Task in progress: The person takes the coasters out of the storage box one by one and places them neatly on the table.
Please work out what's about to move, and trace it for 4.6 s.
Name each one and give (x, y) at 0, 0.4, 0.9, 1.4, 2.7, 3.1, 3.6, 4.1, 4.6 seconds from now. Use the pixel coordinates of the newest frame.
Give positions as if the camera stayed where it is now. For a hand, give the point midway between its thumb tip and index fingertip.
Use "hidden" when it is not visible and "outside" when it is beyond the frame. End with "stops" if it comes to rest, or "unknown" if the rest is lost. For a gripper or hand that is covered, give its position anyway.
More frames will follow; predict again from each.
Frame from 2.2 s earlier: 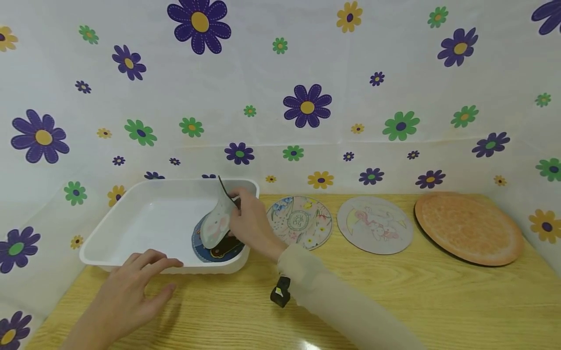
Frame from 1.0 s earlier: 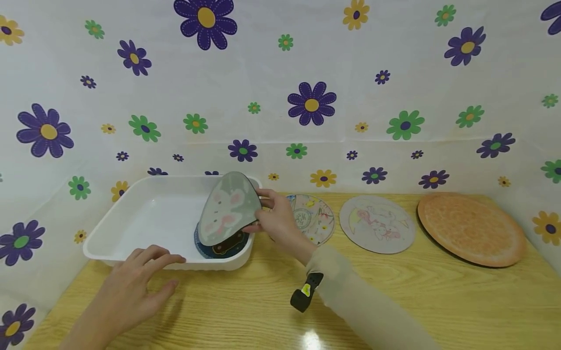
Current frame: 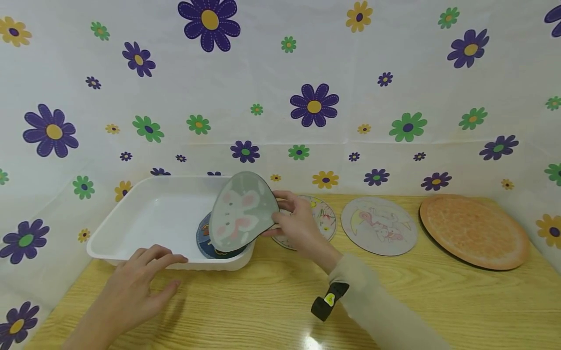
green rabbit coaster: (242, 211) (251, 211) (258, 211) (269, 211) (299, 215) (308, 220) (324, 222) (334, 227) (355, 238)
right hand: (262, 202) (271, 201) (279, 201) (289, 202) (320, 208) (329, 211) (342, 213) (354, 216) (364, 217)

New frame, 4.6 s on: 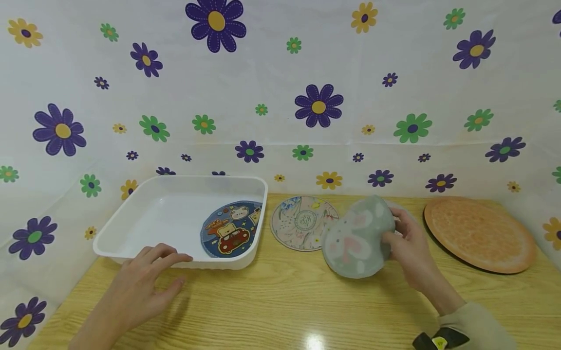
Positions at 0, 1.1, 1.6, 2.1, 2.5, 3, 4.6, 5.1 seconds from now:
green rabbit coaster: (359, 239) (368, 240) (385, 242) (403, 249) (414, 258) (427, 270) hidden hidden
right hand: (368, 217) (381, 222) (399, 226) (412, 233) (423, 239) (434, 248) unknown

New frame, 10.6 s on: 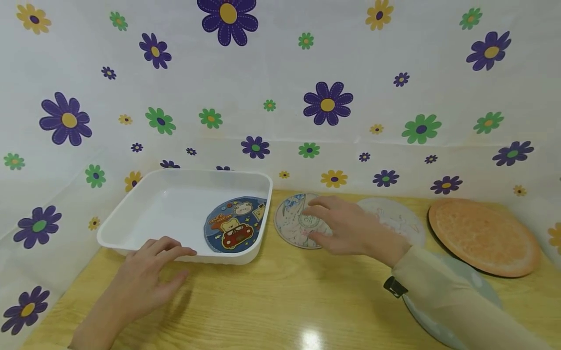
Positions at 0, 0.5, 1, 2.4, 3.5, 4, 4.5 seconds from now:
blue cartoon car coaster: (235, 225) (235, 225) (235, 225) (235, 225) (232, 217) (232, 213) (231, 211)
right hand: (295, 220) (259, 221) (229, 228) (226, 242) (218, 227) (213, 230) (228, 204)

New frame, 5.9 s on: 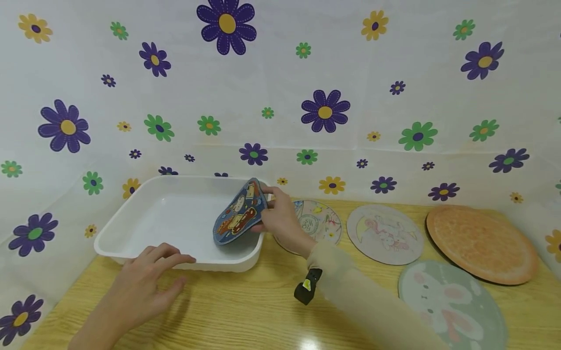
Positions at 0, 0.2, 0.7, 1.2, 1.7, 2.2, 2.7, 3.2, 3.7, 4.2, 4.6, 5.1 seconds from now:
blue cartoon car coaster: (241, 213) (242, 213) (240, 215) (242, 219) (249, 221) (257, 223) (264, 225) (273, 229) (282, 233) (292, 236) (303, 239) (317, 248)
right hand: (255, 201) (257, 201) (258, 201) (264, 204) (271, 205) (281, 208) (288, 211) (298, 212) (308, 216) (318, 219) (328, 221) (340, 230)

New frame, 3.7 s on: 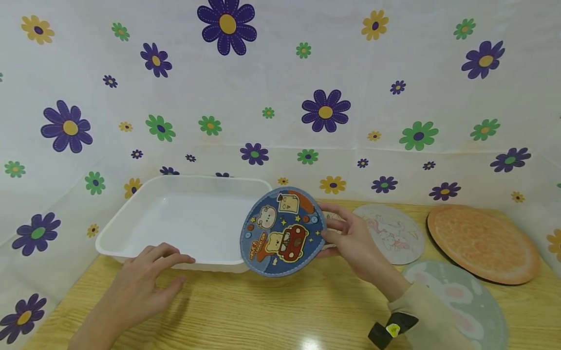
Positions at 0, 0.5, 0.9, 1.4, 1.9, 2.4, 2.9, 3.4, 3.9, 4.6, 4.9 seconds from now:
blue cartoon car coaster: (283, 232) (292, 236) (304, 239) (317, 248) (325, 260) (335, 269) (340, 279) (343, 285) (348, 293) (352, 297) (352, 298)
right hand: (308, 216) (318, 218) (329, 220) (341, 229) (346, 236) (353, 243) (360, 251) (365, 263) (371, 275) (376, 284) (376, 286)

